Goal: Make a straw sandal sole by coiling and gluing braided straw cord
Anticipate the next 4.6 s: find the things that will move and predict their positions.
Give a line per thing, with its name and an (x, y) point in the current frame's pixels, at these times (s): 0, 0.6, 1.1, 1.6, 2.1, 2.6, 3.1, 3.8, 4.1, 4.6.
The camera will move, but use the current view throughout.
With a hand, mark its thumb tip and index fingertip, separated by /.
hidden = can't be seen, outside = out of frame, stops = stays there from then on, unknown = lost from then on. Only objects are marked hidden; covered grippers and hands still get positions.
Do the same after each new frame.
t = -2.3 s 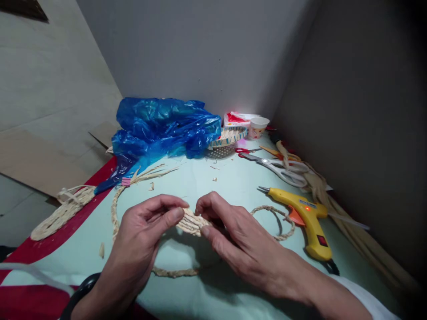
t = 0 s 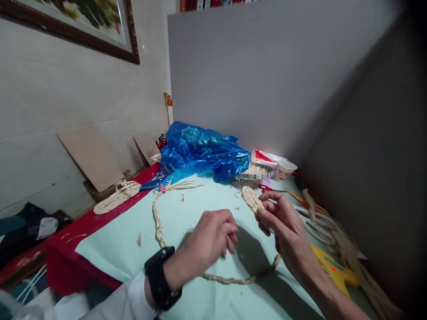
coiled straw sole with trailing braided cord: (252, 200) (242, 207) (237, 214) (243, 203) (245, 207) (230, 218) (230, 220) (227, 228) stops
left hand: (244, 232)/(240, 231) (154, 228)/(147, 244) (136, 227)/(131, 234) (234, 134)/(229, 131) (221, 200)/(225, 208) (228, 210)/(231, 210) (227, 206)/(234, 211) (229, 217)/(225, 228) (231, 219)/(228, 229) (230, 212)/(233, 209)
right hand: (256, 206)/(259, 204) (248, 212)/(251, 208) (242, 218)/(243, 214) (252, 212)/(252, 208) (254, 212)/(253, 210) (238, 222)/(236, 220) (238, 225)/(237, 223) (232, 226)/(229, 225) (229, 221)/(227, 237) (228, 224)/(241, 241)

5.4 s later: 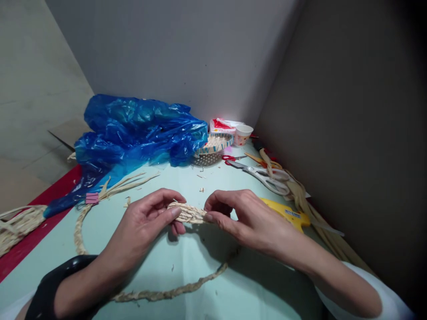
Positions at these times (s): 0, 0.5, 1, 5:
coiled straw sole with trailing braided cord: (188, 214) (193, 225) (203, 249) (172, 198)
left hand: (183, 204)/(184, 203) (187, 211)/(189, 214) (195, 233)/(193, 237) (168, 198)/(176, 183)
right hand: (206, 214)/(209, 221) (208, 208)/(208, 208) (206, 208)/(209, 212) unknown

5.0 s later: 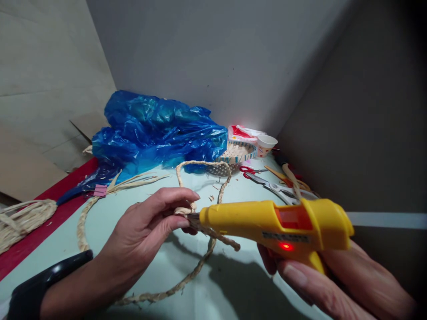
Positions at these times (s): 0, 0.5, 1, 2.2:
left hand: (184, 214)/(198, 201) (185, 212)/(198, 201) (184, 211)/(197, 201) (181, 207)/(191, 195)

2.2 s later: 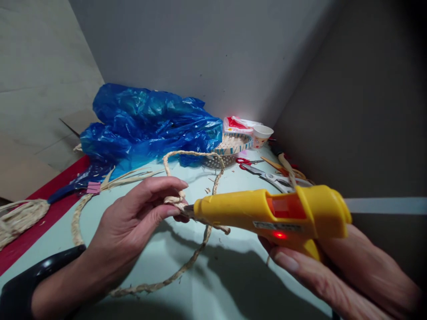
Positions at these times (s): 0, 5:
coiled straw sole with trailing braided cord: (181, 206) (166, 194)
left hand: (174, 200)/(183, 187) (161, 189)/(159, 170)

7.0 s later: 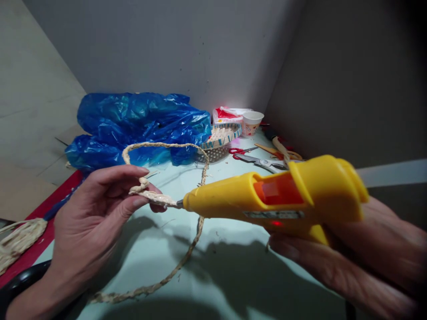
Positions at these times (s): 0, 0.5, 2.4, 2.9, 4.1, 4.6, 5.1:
coiled straw sole with trailing braided cord: (154, 196) (152, 194) (165, 210) (180, 232) (175, 218) (179, 220) (174, 229)
yellow hot glue gun: (277, 198) hidden (302, 215) stops
left hand: (150, 191)/(144, 173) (147, 189)/(140, 170) (154, 197)/(153, 187) (175, 217)/(178, 211) (171, 205)/(174, 204) (176, 207)/(180, 210) (186, 220)/(183, 222)

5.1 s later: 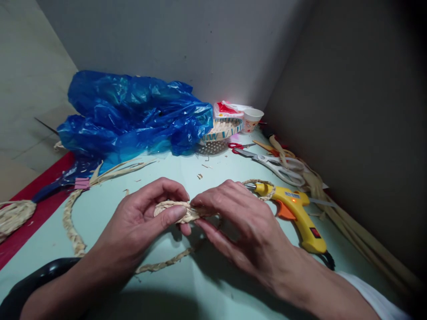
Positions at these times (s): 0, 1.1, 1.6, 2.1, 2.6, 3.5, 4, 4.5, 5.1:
coiled straw sole with trailing braided cord: (179, 212) (180, 210) (174, 221) (179, 207) (182, 226) (175, 233) (182, 215) (197, 195) (203, 198)
left hand: (191, 203)/(187, 206) (187, 201)/(184, 207) (195, 212)/(190, 216) (184, 194)/(186, 189) (191, 204)/(192, 201) (196, 210)/(192, 220) (174, 180)/(183, 184) (137, 168)/(140, 169) (150, 189)/(141, 197)
right hand: (197, 224)/(193, 216) (194, 221)/(195, 215) (200, 228)/(200, 228) (212, 207)/(206, 185) (212, 204)/(204, 199) (203, 214)/(201, 217) (214, 191)/(216, 187) (224, 178)/(231, 174) (229, 175)/(240, 158)

